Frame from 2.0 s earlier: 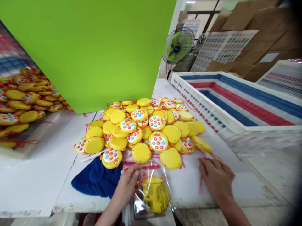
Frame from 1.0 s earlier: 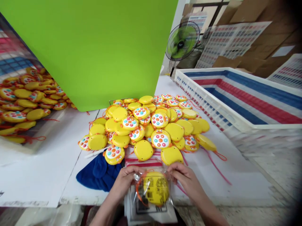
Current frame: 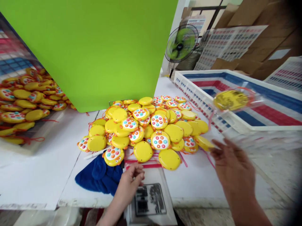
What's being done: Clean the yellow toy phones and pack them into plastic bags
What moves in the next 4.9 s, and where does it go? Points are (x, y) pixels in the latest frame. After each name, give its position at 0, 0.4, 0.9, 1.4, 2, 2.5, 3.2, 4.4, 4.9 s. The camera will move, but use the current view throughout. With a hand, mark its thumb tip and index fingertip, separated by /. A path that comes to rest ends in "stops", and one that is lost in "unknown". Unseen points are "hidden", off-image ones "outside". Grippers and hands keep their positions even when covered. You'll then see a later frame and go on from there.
yellow toy phone: (169, 159) (169, 159) (170, 160) (166, 179) (151, 167) (153, 182) (151, 192) hidden (158, 194)
clear printed plastic bag: (149, 196) (149, 196) (149, 196) (151, 196) (151, 196) (152, 193) (151, 191) hidden (153, 187)
pink peel-off strip: hidden hidden hidden hidden hidden hidden (150, 164) hidden (193, 171)
left hand: (145, 173)/(143, 169) (144, 174)/(145, 171) (147, 175)/(145, 173) (147, 175)/(147, 166) (150, 178)/(152, 176) (148, 175)/(150, 177) (140, 172)/(143, 174) unknown
right hand: (222, 147)/(220, 143) (195, 164)/(194, 164) (169, 163)/(173, 150) (170, 178)/(167, 163) (153, 161)/(150, 157) (159, 162)/(156, 158) (162, 165)/(159, 159) unknown

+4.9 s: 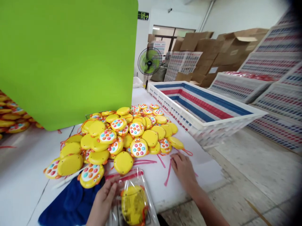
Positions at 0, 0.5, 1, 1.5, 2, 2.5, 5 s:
yellow toy phone: (134, 205) (134, 207) (133, 202) (133, 202) (180, 104) hidden hidden
clear printed plastic bag: (134, 200) (134, 203) (131, 205) (131, 206) (181, 104) hidden hidden
left hand: (120, 183)/(122, 179) (123, 188)/(124, 191) (116, 189)/(119, 187) (114, 187)/(114, 193) (125, 190)/(127, 183) (128, 188)/(128, 182) unknown
right hand: (175, 159)/(172, 157) (145, 173)/(143, 173) (145, 176)/(144, 177) (140, 176)/(139, 186) (149, 153)/(145, 146) (123, 172)/(123, 152) (130, 167)/(126, 161)

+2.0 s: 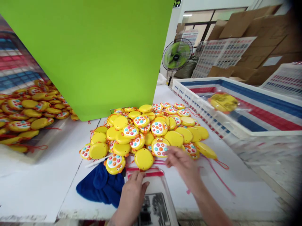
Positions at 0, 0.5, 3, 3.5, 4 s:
yellow toy phone: (144, 159) (142, 159) hidden (155, 164) (147, 185)
right hand: (174, 154)/(170, 146) (143, 166)/(145, 147) (152, 164)/(148, 157) (159, 168)/(159, 155) (144, 172)/(134, 167)

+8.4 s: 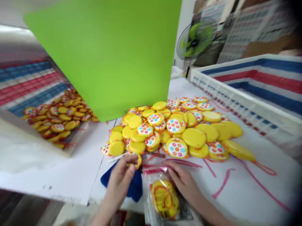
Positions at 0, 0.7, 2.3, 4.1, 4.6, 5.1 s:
yellow toy phone: (164, 198) (164, 193) (169, 192) hidden hidden hidden
clear printed plastic bag: (162, 195) (163, 190) (168, 190) hidden hidden hidden
left hand: (131, 166)/(131, 161) (150, 171)/(150, 177) (152, 173)/(155, 169) (159, 177)/(162, 174) (161, 179)/(166, 177) (163, 181)/(164, 177)
right hand: (168, 169)/(162, 164) (175, 170)/(174, 158) (179, 172)/(175, 164) unknown

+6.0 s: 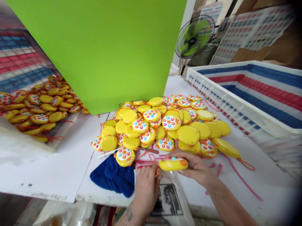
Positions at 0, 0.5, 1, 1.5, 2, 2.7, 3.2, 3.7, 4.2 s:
yellow toy phone: (173, 164) (160, 174) (162, 179) (162, 193) (164, 197) (163, 193) (164, 193) (163, 190) (232, 107)
clear printed plastic bag: (164, 196) (165, 196) (163, 195) (162, 192) (165, 198) (163, 190) (163, 190) (162, 192) (237, 109)
left hand: (157, 177)/(158, 167) (156, 175)/(159, 176) (155, 173)/(158, 176) (149, 171)/(145, 163) (156, 175)/(161, 168) (150, 169)/(150, 166) (152, 172)/(152, 171) (145, 174)/(145, 180) (154, 173)/(153, 179)
right hand: (177, 168)/(171, 155) (157, 160)/(151, 158) (168, 162)/(161, 157) (172, 163)/(167, 157) (157, 170)/(148, 160) (229, 171)/(220, 163) (171, 169)/(170, 168) (177, 162)/(176, 165) (243, 137)/(243, 132)

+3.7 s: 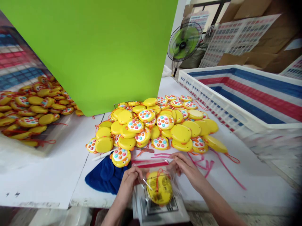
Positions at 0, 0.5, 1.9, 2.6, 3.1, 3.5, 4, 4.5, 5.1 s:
yellow toy phone: (159, 188) (219, 106) hidden hidden hidden hidden hidden hidden hidden
yellow toy phone: (181, 133) (181, 133) (162, 155) (156, 172) (158, 195) (161, 195) (162, 193) (161, 191) (161, 190)
clear printed plastic bag: (158, 190) (222, 108) hidden hidden hidden hidden hidden hidden hidden
pink peel-off strip: hidden (151, 164) hidden hidden (150, 166) (148, 166) (171, 156) (186, 170) (180, 178)
left hand: (141, 173)/(142, 179) (150, 171)/(149, 178) (154, 175)/(159, 170) (154, 172)/(155, 172) (145, 170)/(140, 158) (150, 171)/(154, 170) (149, 169)/(152, 167) (152, 172)/(151, 169) (150, 170)/(148, 174)
right hand: (171, 159)/(171, 163) (228, 133)/(228, 128) (164, 153)/(160, 141) (163, 158)/(158, 154) (167, 162)/(162, 156) (157, 167)/(151, 159) (190, 157)/(187, 157) (195, 159)/(192, 154) (225, 165)/(222, 162)

